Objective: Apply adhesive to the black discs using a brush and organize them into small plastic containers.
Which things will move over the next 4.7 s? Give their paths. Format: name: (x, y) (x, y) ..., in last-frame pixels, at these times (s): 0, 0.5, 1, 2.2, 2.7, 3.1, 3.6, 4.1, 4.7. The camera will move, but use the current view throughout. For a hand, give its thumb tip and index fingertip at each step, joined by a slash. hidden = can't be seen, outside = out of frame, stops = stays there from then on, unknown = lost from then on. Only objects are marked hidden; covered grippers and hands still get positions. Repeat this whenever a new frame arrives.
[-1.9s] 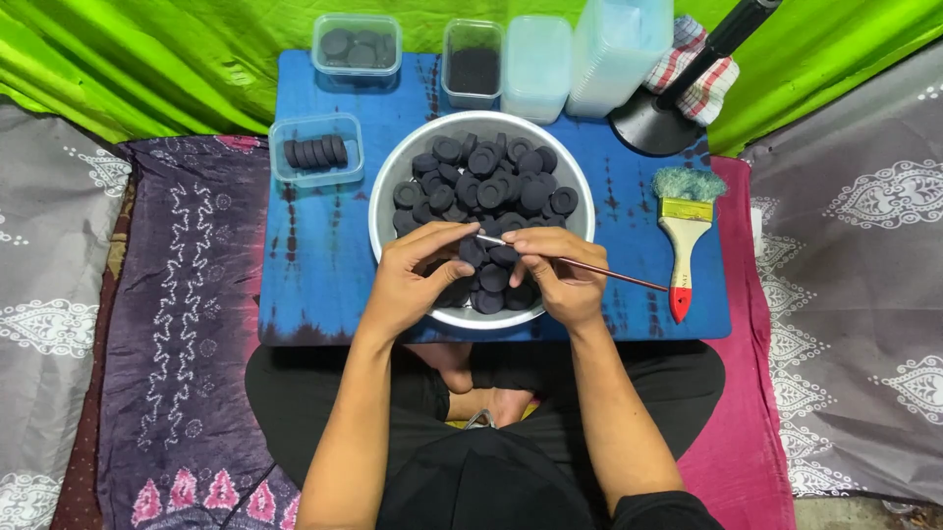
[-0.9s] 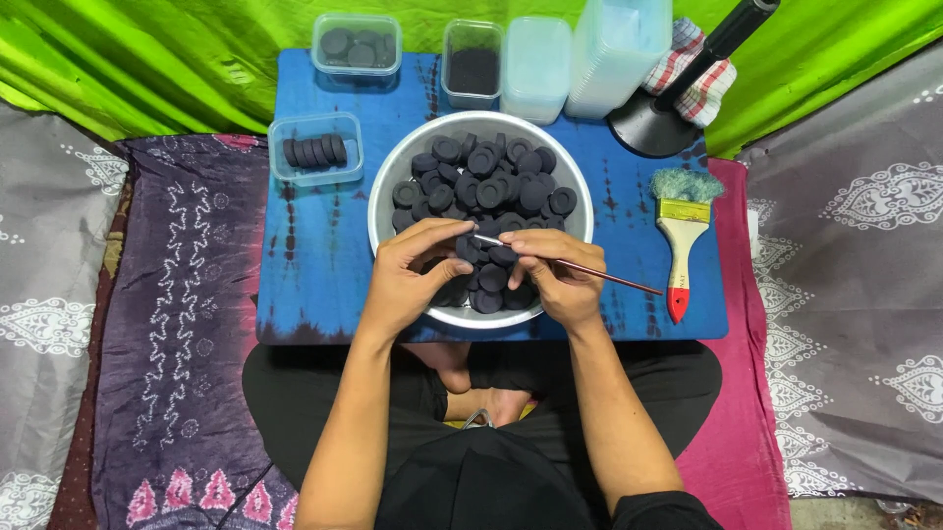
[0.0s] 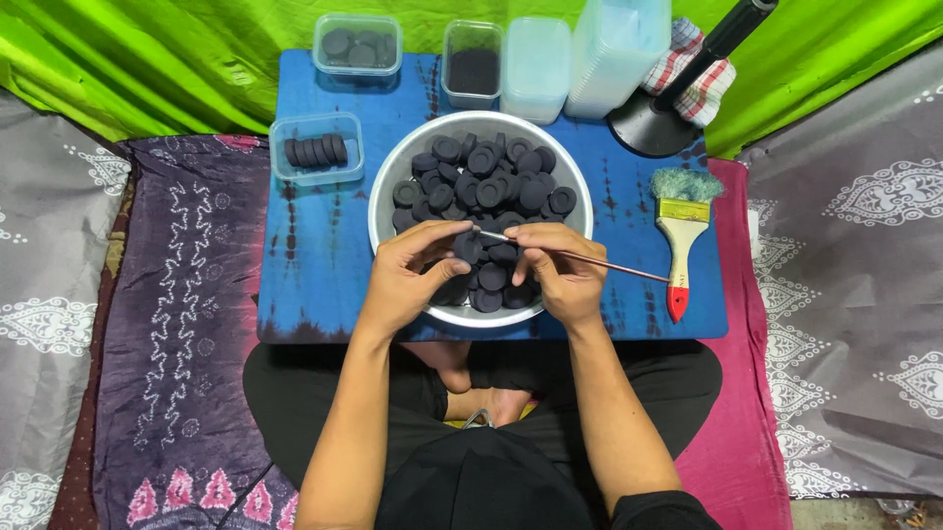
thin red-handled paintbrush: (572, 256) (575, 256) (574, 255) (567, 260) (574, 248) (570, 261) (575, 250) (572, 256) (588, 241)

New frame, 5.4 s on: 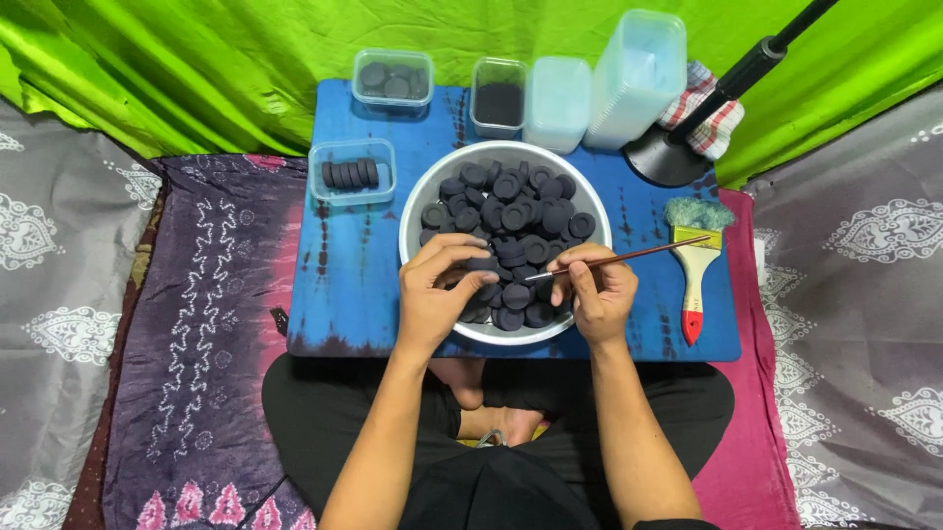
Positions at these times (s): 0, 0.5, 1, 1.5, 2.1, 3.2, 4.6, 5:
thin red-handled paintbrush: (616, 258) (612, 257) (611, 257) (613, 254) (561, 228) (543, 224) stops
black disc: (480, 264) (480, 245) (469, 250) (428, 227) (339, 183) hidden hidden hidden
left hand: (497, 268)/(488, 251) (484, 261)/(481, 223) (478, 247)/(476, 237) (443, 242)/(419, 215) (389, 181)/(381, 158) (390, 189)/(390, 166) (365, 188)/(366, 154) (353, 195)/(359, 151)
right hand: (573, 261)/(562, 264) (568, 258)/(558, 261) (566, 260)/(555, 264) (567, 258)/(557, 263) (511, 230)/(503, 231) (495, 220)/(484, 216) stops

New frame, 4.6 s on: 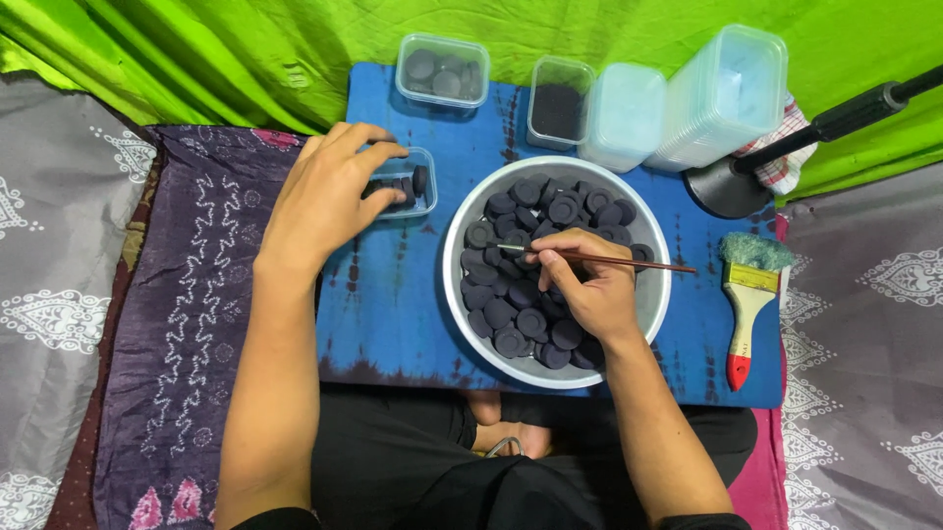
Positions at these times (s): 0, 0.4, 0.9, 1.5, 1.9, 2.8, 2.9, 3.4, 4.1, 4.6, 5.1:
thin red-handled paintbrush: (595, 258) (596, 258) (594, 259) (594, 259) (594, 259) (595, 261) (594, 261) (571, 266) (442, 169) (449, 153) (445, 148)
left hand: (396, 194)/(400, 156) (379, 199)/(390, 149) (409, 204)/(416, 171) (409, 192)/(414, 173) (404, 216)/(412, 169) (377, 216)/(416, 178) (374, 219)/(417, 179) (375, 213)/(419, 173) (389, 216)/(406, 165) (411, 201)/(409, 167) (399, 214)/(406, 159)
right hand: (542, 249)/(533, 244) (542, 249)/(531, 245) (543, 250)/(532, 247) (543, 250)/(531, 247) (542, 251)/(531, 247) (540, 254)/(529, 250) (541, 253)/(529, 249) (528, 249)/(512, 241) (432, 174)/(434, 174) stops

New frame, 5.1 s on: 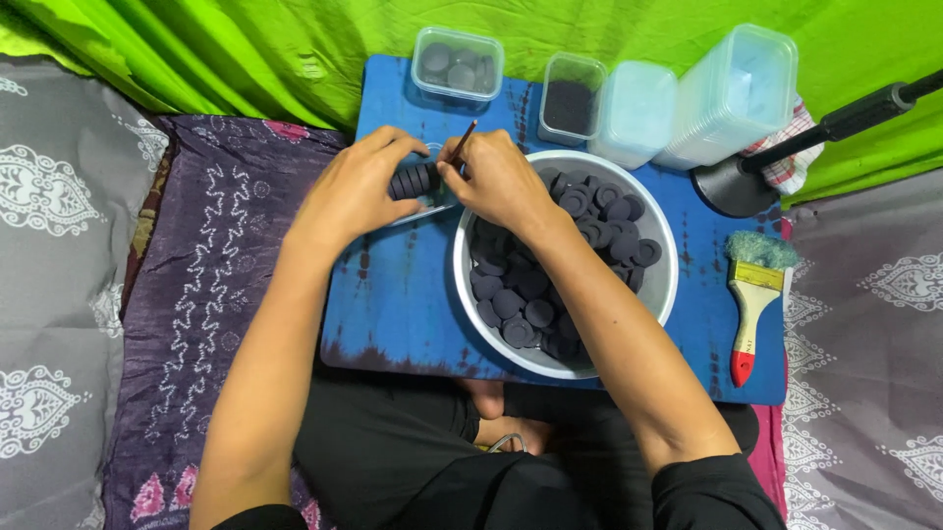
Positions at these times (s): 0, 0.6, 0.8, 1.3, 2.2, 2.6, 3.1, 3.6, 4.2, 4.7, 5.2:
thin red-handled paintbrush: (461, 144) (446, 152) (443, 156) (449, 138) (518, 119) (724, 257) (678, 294) (670, 270) (657, 282) (649, 294) (653, 293)
black disc: hidden hidden hidden hidden hidden hidden hidden (561, 268) (535, 240) (539, 250) (546, 253)
left hand: (413, 208)/(422, 154) (383, 222)/(402, 146) (373, 205)/(398, 146) (371, 207)/(383, 158) (352, 147)/(345, 112) (445, 208)/(451, 208) (557, 261)/(573, 234) (576, 283)/(569, 256) (536, 252)/(535, 212) (538, 264)/(540, 225) (549, 268)/(550, 229)
right hand: (444, 165)/(443, 170) (436, 172)/(433, 172) (438, 172)/(436, 174) (438, 161)/(442, 168) (485, 129)/(480, 142) (678, 226)/(676, 216) (645, 264)/(632, 261) (638, 238)/(622, 238) (628, 259)/(614, 254) (614, 276)/(600, 275) (621, 273)/(603, 270)

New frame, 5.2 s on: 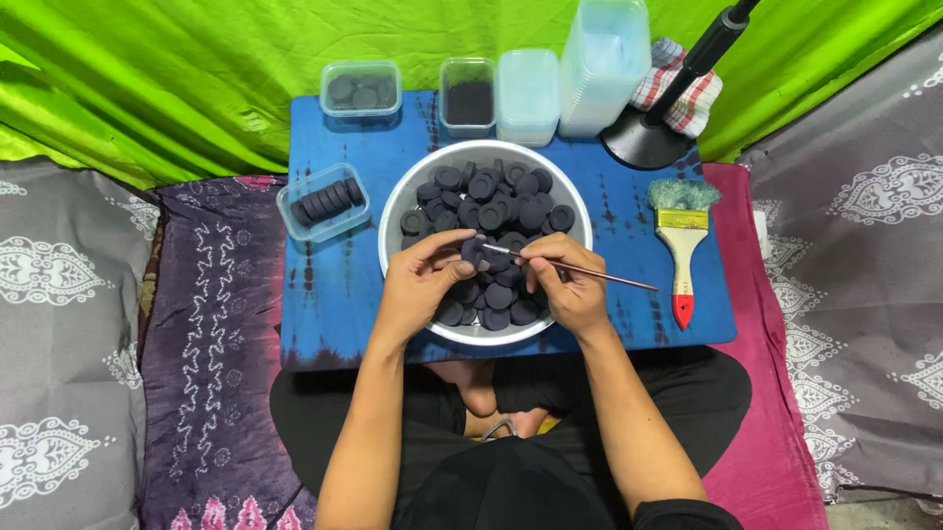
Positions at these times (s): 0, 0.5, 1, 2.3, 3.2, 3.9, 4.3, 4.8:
thin red-handled paintbrush: (569, 266) (579, 272) (588, 263) (589, 251) (574, 262) (571, 270) (571, 274) (581, 256)
black disc: (473, 250) (481, 252) (490, 244) (487, 235) (482, 235) (477, 232) (479, 236) (483, 241)
left hand: (477, 262)/(474, 228) (483, 263)/(480, 231) (494, 255)/(491, 225) (494, 255)/(487, 214) (484, 252)/(480, 213) (480, 246)/(472, 206) (482, 257)/(475, 215) (486, 260)/(482, 220)
right hand: (535, 254)/(522, 255) (536, 259)/(522, 267) (554, 248)/(534, 251) (545, 240)/(542, 237) (539, 243)/(529, 242) (533, 254)/(524, 255) (529, 259)/(521, 258) (538, 239)/(530, 231)

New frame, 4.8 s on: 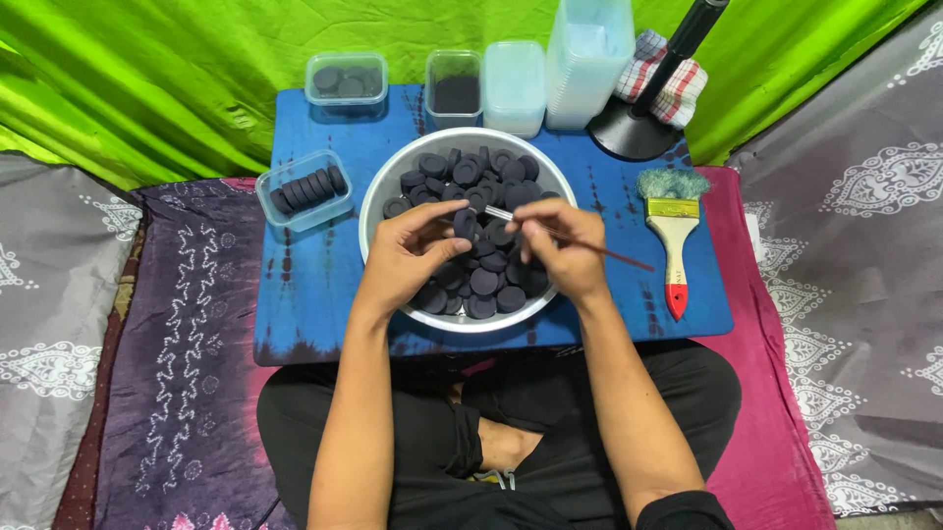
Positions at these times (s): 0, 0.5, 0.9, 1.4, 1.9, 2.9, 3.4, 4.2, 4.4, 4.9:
thin red-handled paintbrush: (567, 238) (565, 217) (563, 228) (570, 212) (572, 209) (574, 204) (575, 208) (569, 210) (571, 207) (571, 226)
black disc: (466, 224) (457, 214) (465, 217) hidden hidden hidden (446, 223) (459, 210) stops
left hand: (469, 244)/(465, 202) (457, 225)/(457, 187) (462, 231)/(459, 192) (465, 233)/(470, 214) (466, 317)/(468, 282) (462, 313)/(461, 286) (449, 235)/(438, 204) (449, 212)/(448, 188) (452, 213)/(450, 184) (458, 221)/(449, 181)
right hand: (523, 221)/(515, 213) (523, 194)/(508, 204) (516, 205)/(500, 214) (527, 187)/(509, 203) (526, 188)/(512, 202) (531, 183)/(516, 198) (542, 188)/(524, 198) (527, 198)/(519, 197) (529, 195)/(523, 192) (520, 205)/(516, 204)

